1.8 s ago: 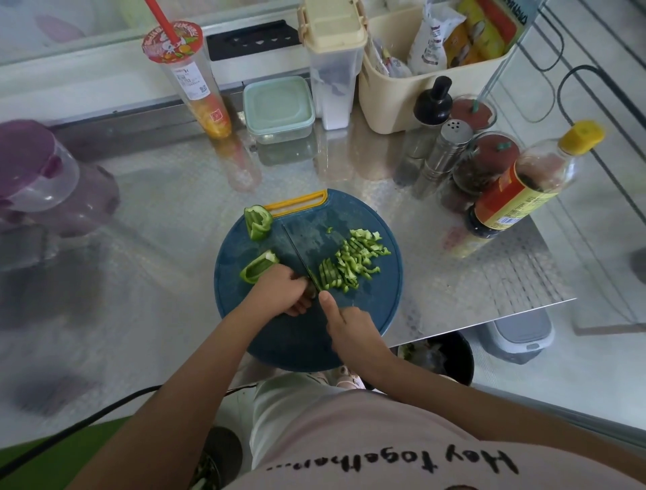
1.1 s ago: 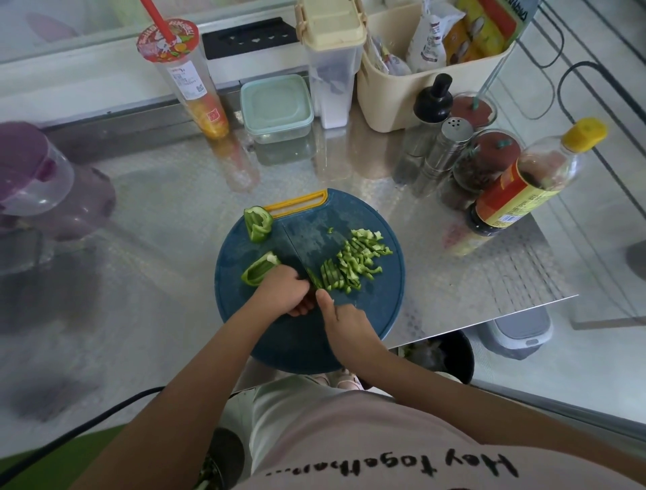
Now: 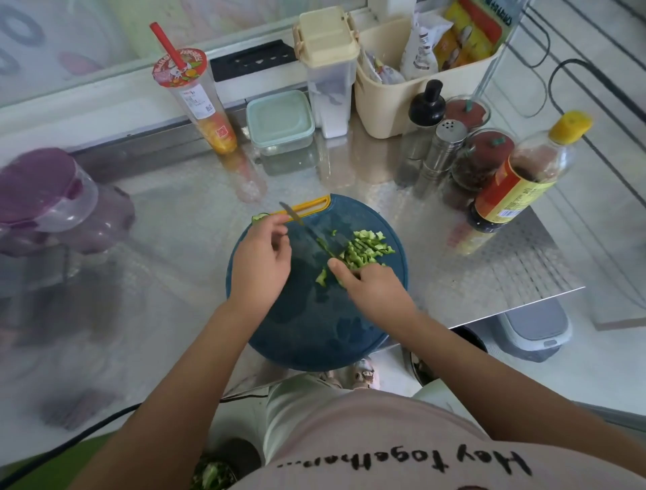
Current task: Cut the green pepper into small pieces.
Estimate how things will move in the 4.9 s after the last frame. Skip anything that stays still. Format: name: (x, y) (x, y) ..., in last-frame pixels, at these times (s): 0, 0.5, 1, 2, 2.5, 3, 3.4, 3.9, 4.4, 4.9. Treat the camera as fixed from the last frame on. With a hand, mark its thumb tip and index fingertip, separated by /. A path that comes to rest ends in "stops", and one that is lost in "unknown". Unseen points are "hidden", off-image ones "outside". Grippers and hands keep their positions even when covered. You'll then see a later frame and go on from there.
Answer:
black kitchen knife: (323, 248) (353, 266) (355, 263) (369, 265) (374, 261) (326, 271) (321, 290) (313, 294) (308, 309) (309, 305)
long green pepper wedge: (266, 272) (266, 272) (266, 272) hidden hidden (272, 266) (271, 272) (291, 289) (295, 301) (296, 299)
left hand: (282, 237)/(287, 216) (340, 252)/(350, 250) (340, 275)/(348, 264) (337, 233)/(341, 234) (344, 215)/(350, 230) (288, 271)/(266, 242) (285, 286)/(269, 262) (303, 294)/(287, 278) (308, 311)/(289, 290) (308, 306)/(290, 292)
right hand: (329, 258)/(357, 298) (341, 274)/(378, 287) (352, 273)/(386, 287) (362, 275)/(393, 280) (374, 270)/(405, 281) (336, 275)/(355, 317) (329, 297)/(346, 339) (321, 307)/(348, 345) (323, 318)/(348, 358) (322, 314)/(345, 353)

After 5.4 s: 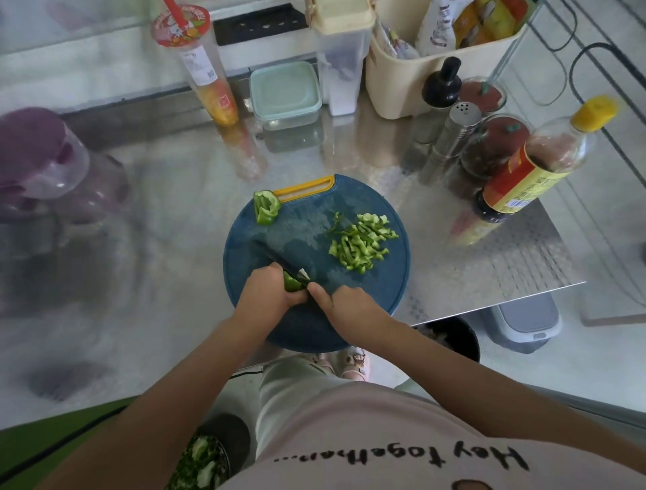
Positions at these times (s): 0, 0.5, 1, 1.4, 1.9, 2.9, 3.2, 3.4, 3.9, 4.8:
black kitchen knife: (298, 277) (312, 279) (308, 279) (302, 274) (310, 271) (295, 281) (285, 272) (304, 274) (307, 284) (287, 276)
left hand: (307, 288)/(283, 278) (311, 291)/(285, 282) (313, 288)/(293, 264) (312, 291)/(287, 272) (310, 293)/(283, 283) (306, 299)/(287, 278) (308, 298)/(283, 277) (308, 297)/(284, 280) (309, 296)/(281, 275) (304, 301)/(282, 282)
right hand: (314, 280)/(331, 312) (320, 276)/(347, 312) (316, 280)/(342, 318) (306, 267)/(336, 302) (317, 262)/(344, 303) (315, 278)/(330, 312) (317, 282)/(317, 264) (307, 264)/(332, 303) (314, 277)/(344, 313) (305, 281)/(305, 282)

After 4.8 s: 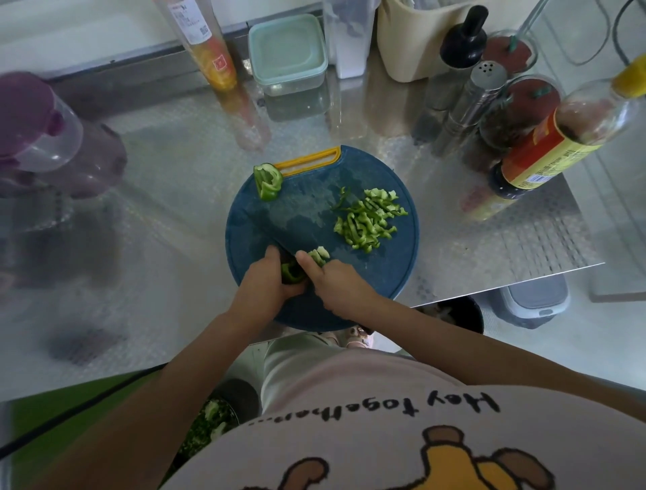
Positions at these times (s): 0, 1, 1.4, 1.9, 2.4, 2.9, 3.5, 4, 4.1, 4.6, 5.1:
black kitchen knife: (291, 255) (296, 269) (295, 267) (285, 260) (310, 243) (291, 274) (293, 272) (291, 266) (289, 270) (282, 267) (291, 256)
left hand: (308, 280)/(285, 261) (306, 272)/(281, 249) (308, 272)/(284, 252) (305, 275)/(282, 262) (306, 271)/(283, 264) (304, 278)/(275, 254) (304, 279)/(278, 255) (303, 280)/(281, 271) (304, 281)/(281, 268) (300, 283)/(277, 269) (301, 278)/(281, 275)
right hand: (310, 261)/(309, 261) (332, 270)/(326, 244) (314, 275)/(339, 300) (313, 264)/(315, 248) (317, 240)/(344, 274) (307, 277)/(347, 306) (307, 277)/(345, 308) (308, 270)/(336, 311) (305, 270)/(341, 305) (291, 271)/(317, 303) (302, 259)/(329, 291)

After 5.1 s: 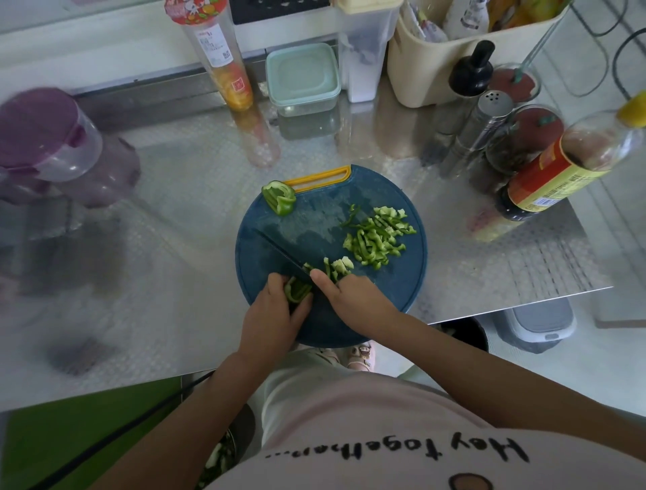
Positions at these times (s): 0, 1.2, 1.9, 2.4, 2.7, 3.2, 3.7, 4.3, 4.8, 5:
black kitchen knife: (302, 270) (294, 288) (287, 279) (316, 274) (310, 285) (301, 283) (294, 281) (312, 266) (296, 286) (296, 287)
left hand: (310, 293)/(290, 289) (302, 288)/(279, 276) (303, 288)/(284, 287) (308, 289)/(285, 284) (307, 287)/(285, 277) (305, 287)/(282, 269) (307, 286)/(281, 274) (304, 287)/(282, 279) (296, 286)/(277, 273) (290, 290)/(282, 278)
right hand: (312, 274)/(338, 307) (307, 291)/(340, 324) (322, 284)/(321, 249) (321, 269)/(346, 303) (320, 280)/(339, 318) (315, 286)/(342, 321) (322, 284)/(317, 285) (315, 260)/(338, 301) (315, 287)/(348, 325) (311, 292)/(350, 327)

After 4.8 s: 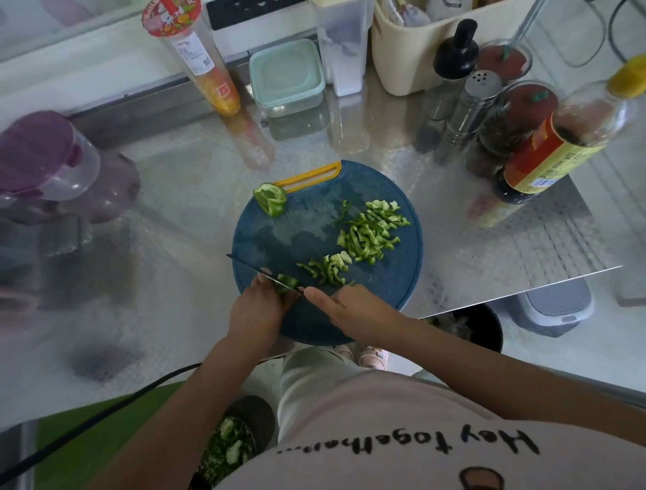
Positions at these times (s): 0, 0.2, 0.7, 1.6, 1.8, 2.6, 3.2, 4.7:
black kitchen knife: (289, 287) (289, 288) (291, 288) (299, 283) (295, 283) (296, 278) (280, 291) (267, 273)
long green pepper wedge: (284, 285) (284, 286) (286, 285) (283, 285) (284, 287) (281, 285) (280, 288) (269, 280)
left hand: (293, 286)/(275, 274) (288, 290)/(280, 278) (291, 288)/(287, 278) (292, 289)/(274, 279) (291, 289)/(275, 277) (280, 282)/(269, 281) (274, 293)/(283, 288) (280, 291)/(277, 281)
right hand: (308, 286)/(343, 322) (304, 292)/(345, 324) (306, 290)/(345, 322) (298, 273)/(332, 304) (291, 269)/(324, 303) (302, 271)/(323, 311) (293, 298)/(320, 325) (304, 289)/(307, 253)

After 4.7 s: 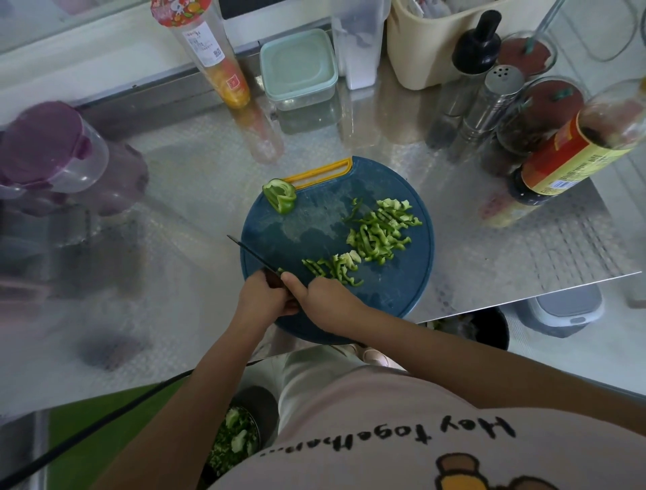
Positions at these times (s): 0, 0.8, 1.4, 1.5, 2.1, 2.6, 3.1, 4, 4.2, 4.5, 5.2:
black kitchen knife: (277, 272) (290, 272) (292, 289) (292, 289) (293, 288) (288, 281) (303, 271) (286, 280) (283, 279) (284, 275) (281, 283)
long green pepper wedge: (278, 278) (288, 283) (286, 293) (286, 294) (286, 294) (283, 292) (289, 280) (284, 281) (284, 281) (284, 277) (282, 284)
left hand: (289, 290)/(286, 279) (295, 288)/(292, 290) (281, 286)/(287, 286) (280, 286)/(286, 286) (279, 289)/(285, 285) (283, 293)/(285, 283) (291, 281)/(282, 285) (280, 287)/(281, 286) (281, 290)/(283, 286) (287, 286)/(287, 285) (271, 288)/(279, 288)
right hand: (313, 288)/(316, 251) (302, 279)/(330, 311) (308, 298)/(332, 329) (306, 300)/(331, 327) (305, 296)/(336, 329) (294, 288)/(325, 317) (305, 270)/(318, 311) (312, 285)/(307, 278) (323, 292)/(330, 261) (316, 289)/(323, 265) (314, 303)/(308, 288)

